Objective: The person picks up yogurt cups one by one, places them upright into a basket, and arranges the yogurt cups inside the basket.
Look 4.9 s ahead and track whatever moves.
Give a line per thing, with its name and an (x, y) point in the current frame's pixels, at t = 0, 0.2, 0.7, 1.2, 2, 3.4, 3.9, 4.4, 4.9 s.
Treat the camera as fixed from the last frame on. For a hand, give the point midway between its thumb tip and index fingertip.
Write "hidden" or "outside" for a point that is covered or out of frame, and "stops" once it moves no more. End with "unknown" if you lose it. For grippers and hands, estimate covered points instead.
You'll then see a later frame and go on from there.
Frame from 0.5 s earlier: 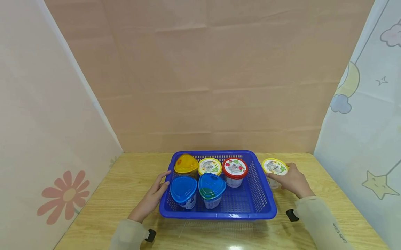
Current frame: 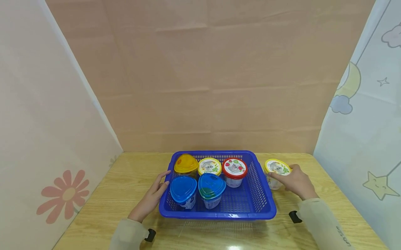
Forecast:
yogurt cup with yellow-rimmed koala lid: (276, 172) (277, 171) (281, 168) (281, 162) (260, 167) (242, 187) (240, 189) (239, 190) (239, 194)
right hand: (286, 173) (288, 172) (294, 169) (293, 163) (270, 167) (249, 188) (248, 192) (248, 193) (249, 196)

